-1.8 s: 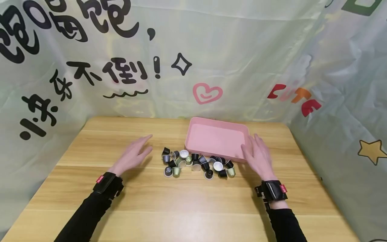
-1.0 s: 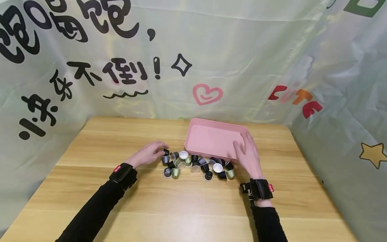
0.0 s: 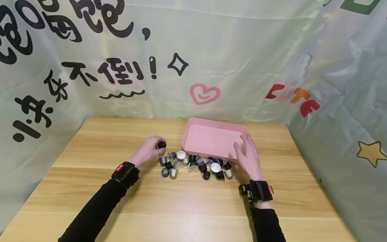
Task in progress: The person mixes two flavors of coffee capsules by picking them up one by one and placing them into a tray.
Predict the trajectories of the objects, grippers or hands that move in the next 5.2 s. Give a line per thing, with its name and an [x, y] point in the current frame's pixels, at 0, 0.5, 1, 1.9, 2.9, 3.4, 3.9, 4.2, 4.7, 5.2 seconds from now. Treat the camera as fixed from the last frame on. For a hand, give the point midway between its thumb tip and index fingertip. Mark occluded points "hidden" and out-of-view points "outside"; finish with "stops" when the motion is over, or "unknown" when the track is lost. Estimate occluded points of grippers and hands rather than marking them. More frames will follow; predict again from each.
black coffee capsule: [161, 145] [180, 140] [188, 141] [181, 135] stops
light green coffee capsule: [229, 173] [229, 173] [229, 173] [229, 173] [229, 173] [227, 174] [228, 176] [229, 175] [225, 159] [218, 141]
left hand: [167, 147] [187, 142] [194, 142] [160, 145] [159, 145] [161, 148] stops

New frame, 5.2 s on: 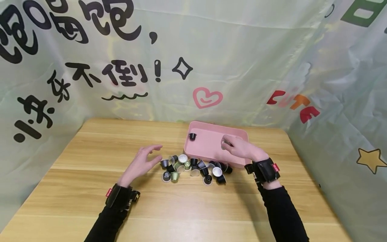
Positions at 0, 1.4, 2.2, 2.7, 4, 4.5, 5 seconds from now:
pink tray: [217, 143] [217, 143] [217, 145] [206, 142] [200, 142] stops
light green coffee capsule: [224, 145] [190, 146] stops
blue-gray coffee capsule: [164, 164] [164, 164] [164, 164] [165, 164] [155, 163] [158, 156] [162, 147]
left hand: [163, 153] [168, 158] [169, 165] [169, 165] [163, 168] [168, 158] [172, 148]
right hand: [226, 146] [206, 141] [252, 153] [241, 156] [241, 143] [239, 144] [238, 146]

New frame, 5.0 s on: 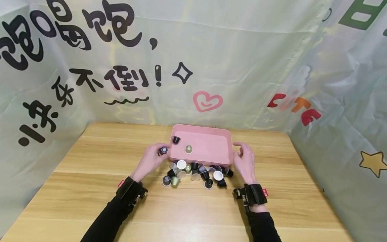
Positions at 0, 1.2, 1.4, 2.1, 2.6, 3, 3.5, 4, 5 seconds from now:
blue-gray coffee capsule: [163, 151] [183, 141] stops
right hand: [239, 149] [236, 150] [232, 152] [223, 169] [219, 176] [219, 177] [220, 181] stops

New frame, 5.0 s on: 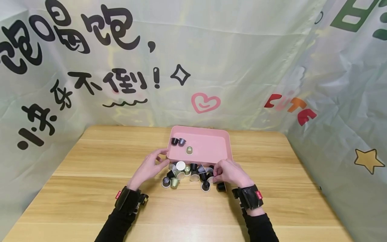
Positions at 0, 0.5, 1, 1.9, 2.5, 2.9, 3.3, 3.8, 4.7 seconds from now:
dark coffee capsule with white lid: [212, 179] [212, 179] [212, 168] [206, 155] [206, 159] stops
right hand: [217, 181] [220, 182] [221, 173] [211, 156] [209, 151] [218, 155] [223, 156] [225, 156] [222, 159]

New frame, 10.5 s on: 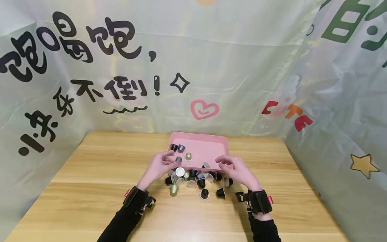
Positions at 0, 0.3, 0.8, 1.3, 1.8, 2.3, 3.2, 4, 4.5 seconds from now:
left hand: [178, 159] [175, 161] [171, 159] [170, 159] [170, 159] [170, 159] [171, 159] [173, 162] [175, 164]
right hand: [221, 165] [221, 165] [228, 169] [232, 176] [231, 178] [230, 181] [232, 183] [232, 185] [229, 183]

